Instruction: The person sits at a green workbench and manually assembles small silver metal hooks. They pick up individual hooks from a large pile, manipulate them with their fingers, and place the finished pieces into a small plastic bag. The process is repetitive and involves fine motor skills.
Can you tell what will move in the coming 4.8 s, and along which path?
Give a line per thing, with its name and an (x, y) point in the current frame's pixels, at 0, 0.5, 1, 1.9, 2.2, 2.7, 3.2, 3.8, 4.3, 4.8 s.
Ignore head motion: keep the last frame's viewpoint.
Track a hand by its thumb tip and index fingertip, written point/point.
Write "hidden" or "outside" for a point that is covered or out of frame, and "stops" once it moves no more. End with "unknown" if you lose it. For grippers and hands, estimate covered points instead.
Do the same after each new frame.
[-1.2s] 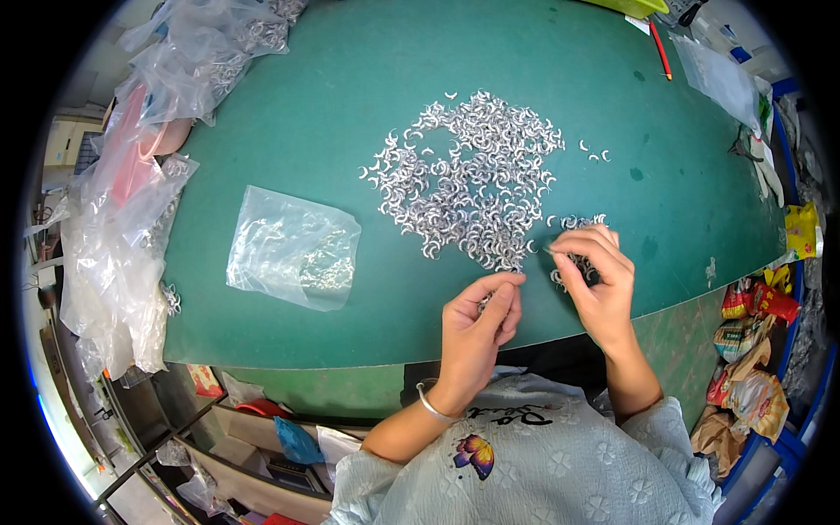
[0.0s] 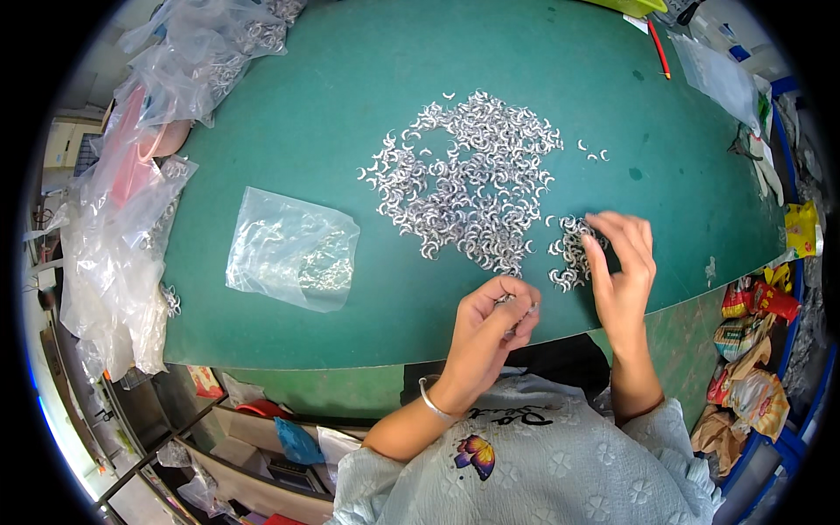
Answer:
handful of silver metal hooks: (505, 302) (508, 304) (518, 310) (512, 314) (510, 310) (516, 310) (511, 310) (506, 315) (508, 308) (517, 317)
small curved silver hook: hidden (568, 263) (557, 304) (552, 301) (548, 304) hidden hidden hidden hidden hidden
left hand: (527, 300)/(527, 310) (536, 298)/(547, 289) (546, 304)/(552, 298) (547, 312)/(547, 300) (543, 307)/(542, 304) (537, 314)/(543, 314) (536, 304)/(551, 299) (541, 309)/(541, 301) (535, 311)/(534, 310) (524, 302)/(531, 310)
right hand: (584, 241)/(589, 228) (574, 263)/(575, 256) (558, 297)/(559, 288) (556, 311)/(558, 304) (554, 308)/(557, 303) (590, 235)/(590, 229) (600, 244)/(596, 232) (553, 304)/(552, 288) (558, 298)/(556, 287) (587, 244)/(588, 229)

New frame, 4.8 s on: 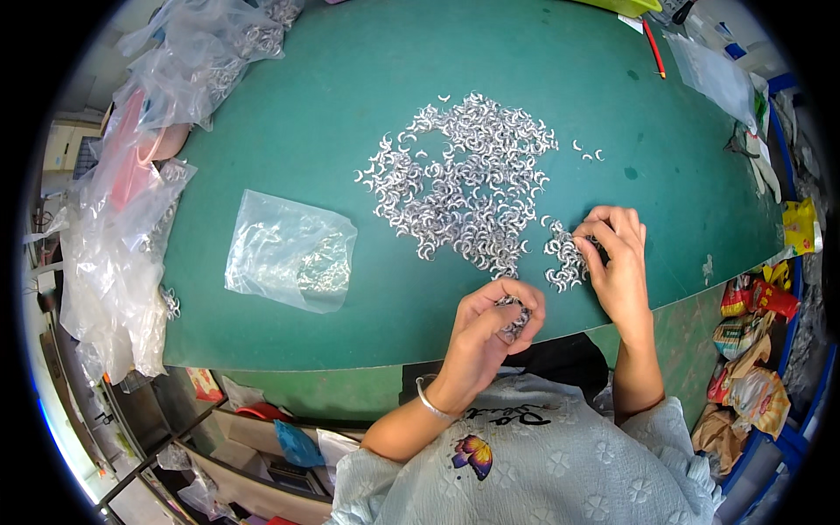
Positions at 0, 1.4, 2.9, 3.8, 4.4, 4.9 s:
handful of silver metal hooks: (513, 316) (500, 316) (516, 319) (523, 326) (507, 318) (356, 282)
small curved silver hook: hidden (546, 300) (559, 317) (543, 322) hidden hidden
left hand: (519, 302)/(527, 309) (538, 310)/(537, 299) (550, 320)/(554, 310) (532, 317)/(536, 321) (506, 285)/(529, 290) (328, 263)/(334, 242)
right hand: (583, 244)/(583, 229) (550, 304)/(551, 295) (565, 320)/(570, 306) (614, 248)/(613, 238) (591, 252)/(592, 245) (600, 248)/(598, 241)

